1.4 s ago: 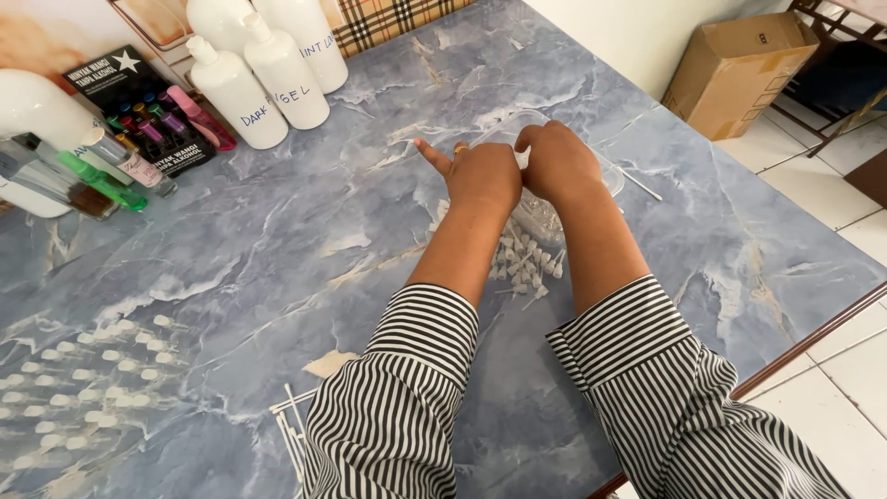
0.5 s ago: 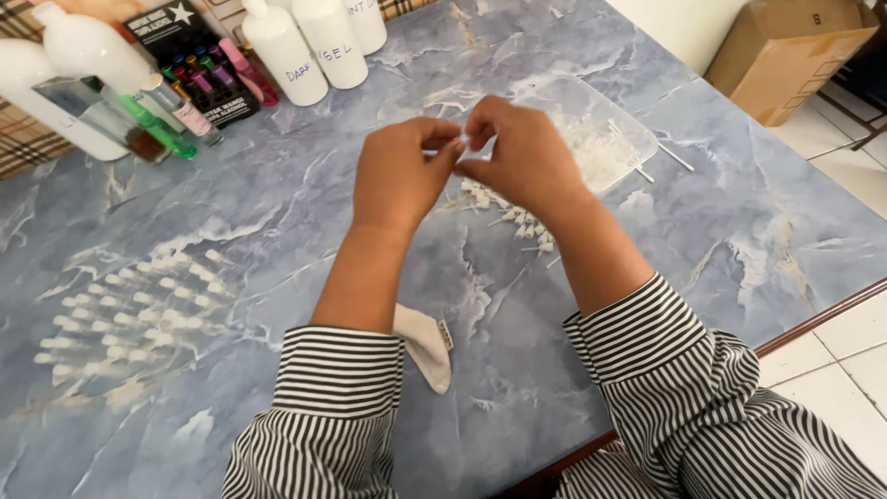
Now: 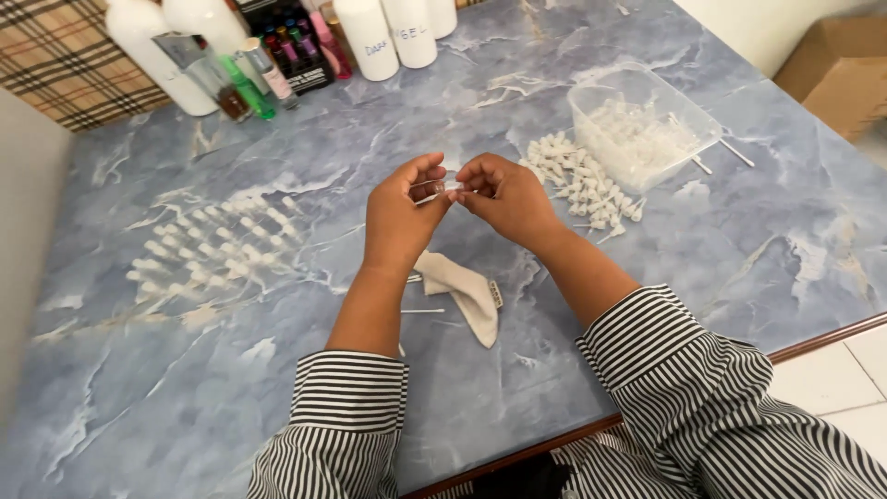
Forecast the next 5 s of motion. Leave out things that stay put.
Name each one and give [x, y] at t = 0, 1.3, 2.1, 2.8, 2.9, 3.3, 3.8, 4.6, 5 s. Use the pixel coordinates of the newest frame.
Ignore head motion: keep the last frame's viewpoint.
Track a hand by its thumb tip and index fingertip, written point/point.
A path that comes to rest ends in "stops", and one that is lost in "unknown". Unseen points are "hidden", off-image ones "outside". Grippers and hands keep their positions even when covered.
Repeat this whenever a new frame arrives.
small clear glass vial: [442, 189] [376, 225] [386, 235] [384, 229] [386, 228] [397, 230] [398, 229] [413, 233] [418, 229]
cream cloth: [466, 292] [466, 292] [474, 313] [467, 281] [463, 268] [460, 256] [458, 277] [464, 286] [464, 286]
left hand: [451, 195]/[437, 157] [389, 231]/[381, 212] [398, 233]/[392, 216] [396, 229]/[391, 212] [396, 230]/[390, 212] [405, 232]/[402, 211] [403, 231]/[399, 210] [412, 240]/[400, 209] [415, 241]/[395, 208]
right hand: [463, 198]/[460, 181] [421, 307]/[422, 294] [427, 289]/[428, 282] [448, 239]/[447, 226] [453, 222]/[452, 213] [450, 209]/[450, 204] [437, 232]/[438, 205] [435, 237]/[429, 225] [435, 232]/[430, 218]

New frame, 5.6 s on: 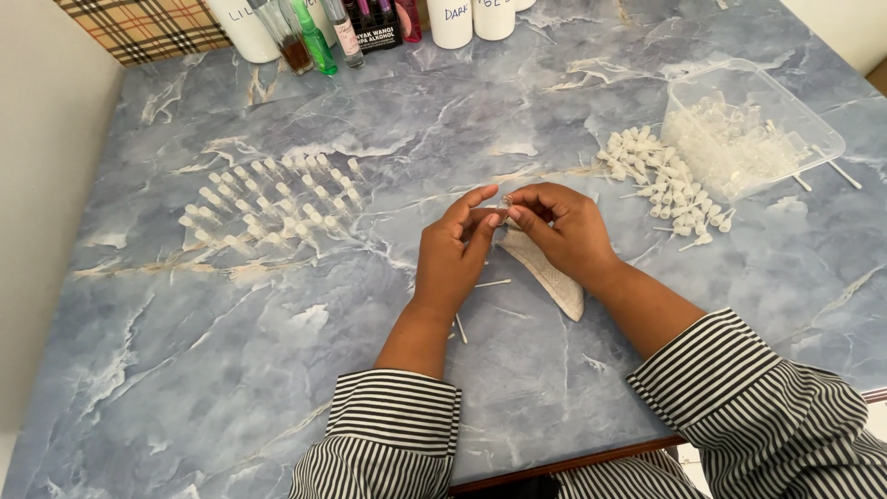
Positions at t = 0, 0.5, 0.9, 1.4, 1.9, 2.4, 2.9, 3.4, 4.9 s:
left hand: [495, 217]/[495, 187] [491, 217]/[495, 185] [515, 225]/[503, 202] [493, 210]/[494, 192] [500, 214]/[497, 194] [500, 219]/[496, 199] [496, 214]/[489, 188] [502, 218]/[492, 189] [501, 226]/[486, 176]

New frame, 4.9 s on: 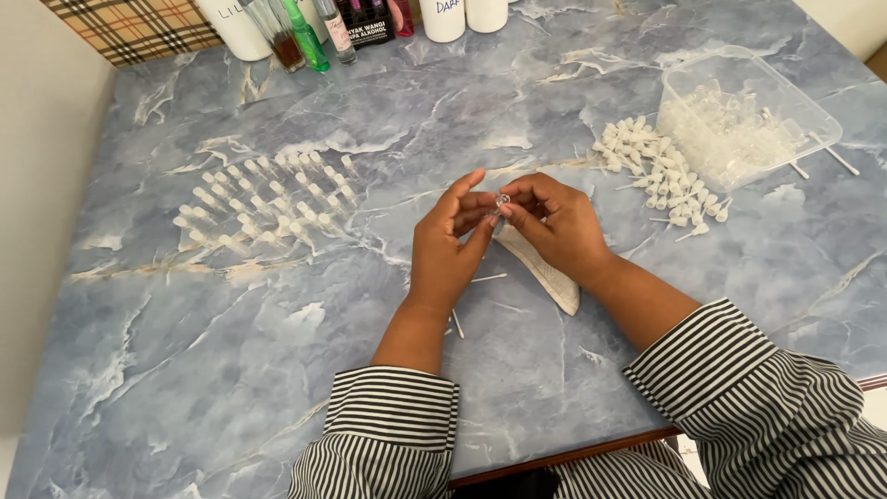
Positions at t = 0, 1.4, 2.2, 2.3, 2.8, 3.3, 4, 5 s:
small clear glass vial: [500, 204] [484, 195] [498, 200] [495, 199] [492, 200] [495, 199] [493, 198] [487, 199]
cream cloth: [541, 269] [530, 234] [531, 249] [531, 249] [532, 253] stops
left hand: [495, 221]/[479, 171] [489, 213]/[470, 180] [500, 218]/[487, 189] [499, 216]/[486, 187] [497, 214]/[484, 188] [496, 212]/[488, 189] [496, 213]/[486, 191] [491, 214]/[479, 191]
right hand: [501, 207]/[503, 193] [518, 196]/[521, 186] [511, 199]/[512, 191] [509, 202]/[510, 193] [502, 211]/[504, 204] [509, 207]/[508, 198] [508, 207]/[508, 199] [499, 216]/[497, 209]

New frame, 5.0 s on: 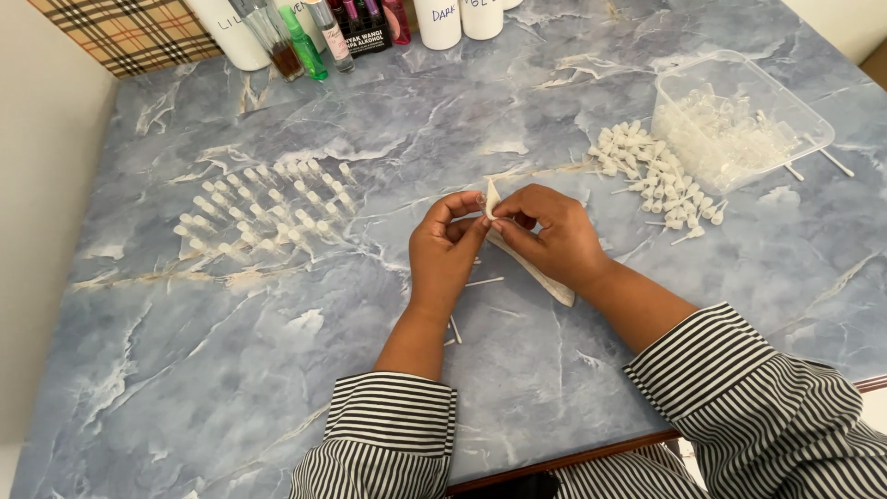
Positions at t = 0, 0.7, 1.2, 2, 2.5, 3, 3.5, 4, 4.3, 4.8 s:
small clear glass vial: [484, 204] [489, 206] [489, 207] [493, 211] [496, 212] [497, 216] [493, 213] [494, 207] [491, 212] [467, 212]
cream cloth: [528, 261] [528, 253] [529, 251] [530, 262] [530, 249] [531, 250] [528, 253] [528, 250] [527, 252] [553, 234]
left hand: [488, 219]/[476, 196] [493, 216]/[486, 197] [490, 212]/[490, 196] [477, 208]/[482, 206] [496, 219]/[491, 203] [497, 219]/[500, 206] [490, 217]/[491, 208] [493, 214]/[490, 201] [502, 217]/[491, 205] [487, 210]/[477, 203]
right hand: [496, 221]/[494, 214] [499, 208]/[503, 200] [509, 204]/[508, 198] [497, 220]/[494, 221] [508, 204]/[511, 199] [506, 200]/[502, 199] [498, 215]/[500, 205] [506, 206]/[505, 192] [503, 207]/[504, 191] [533, 177]/[533, 168]

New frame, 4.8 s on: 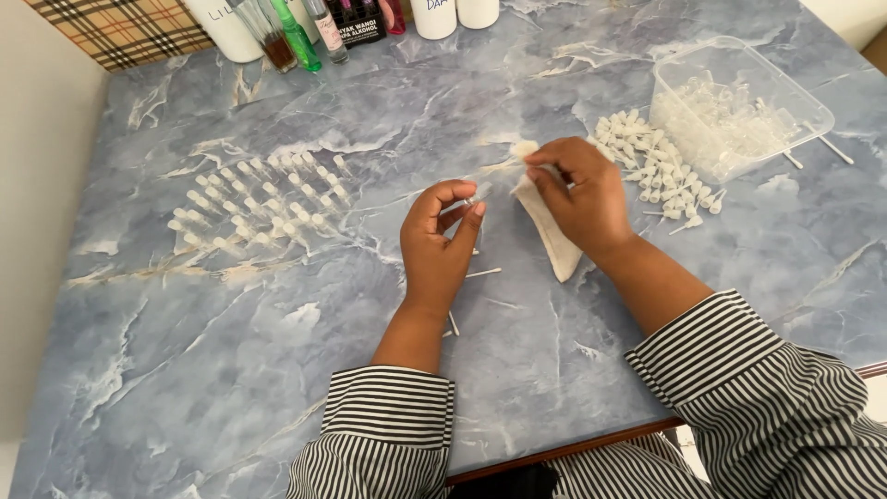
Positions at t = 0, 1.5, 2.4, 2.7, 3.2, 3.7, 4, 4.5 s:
cream cloth: [549, 226] [504, 226] stops
white cotton swab: [481, 272] [482, 206] [488, 209] [487, 208] [488, 209] stops
left hand: [482, 203]/[472, 195] [458, 209]/[461, 191] [479, 221]/[482, 198] stops
right hand: [528, 169]/[528, 159] [505, 206]/[515, 207] [504, 203]/[513, 208] [507, 200]/[512, 209] [509, 203]/[511, 211] [505, 201]/[511, 210] [504, 213]/[509, 216] [505, 217]/[507, 215]

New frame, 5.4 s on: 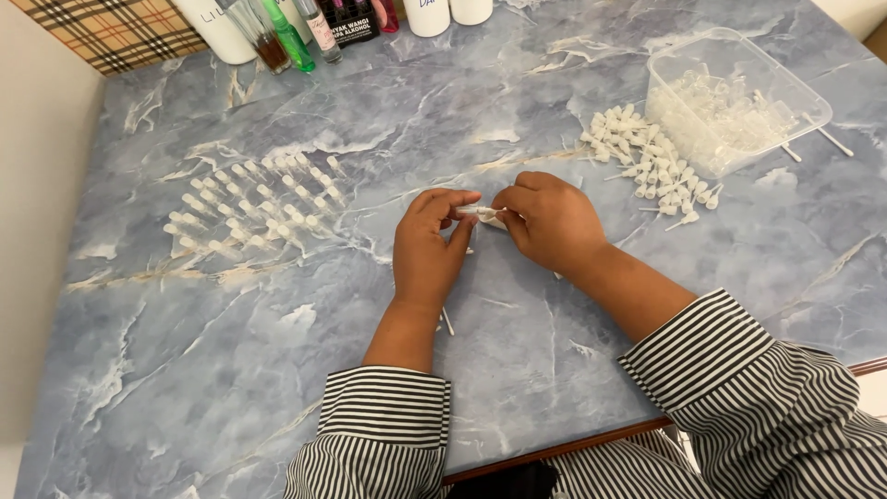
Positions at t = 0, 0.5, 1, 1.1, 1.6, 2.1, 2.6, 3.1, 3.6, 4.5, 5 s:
small clear glass vial: [468, 209] [469, 211] [465, 211] [465, 211] [466, 212] [466, 212] [467, 211] [465, 209] [449, 201] [470, 197] [476, 199]
white cotton swab: [485, 211] [484, 213] [482, 210] [482, 211] [482, 212] [483, 213] [483, 215] [484, 208] [483, 201] [486, 250] [486, 250]
left hand: [475, 219]/[477, 196] [473, 220]/[479, 197] [470, 219]/[474, 197] [470, 219]/[474, 196] [471, 221]/[476, 197] [470, 220]/[475, 197] [471, 221]/[476, 199] [471, 220]/[476, 197] [459, 212]/[458, 186] [469, 199]/[468, 179] [474, 206]/[467, 183]
right hand: [504, 211]/[504, 210] [500, 213]/[503, 213] [496, 209]/[497, 212] [496, 210]/[497, 213] [500, 210]/[506, 212] [498, 214]/[504, 212] [499, 217]/[502, 217] [502, 208]/[508, 207] [504, 205]/[503, 205] [484, 227]/[473, 182] [485, 220]/[478, 185]

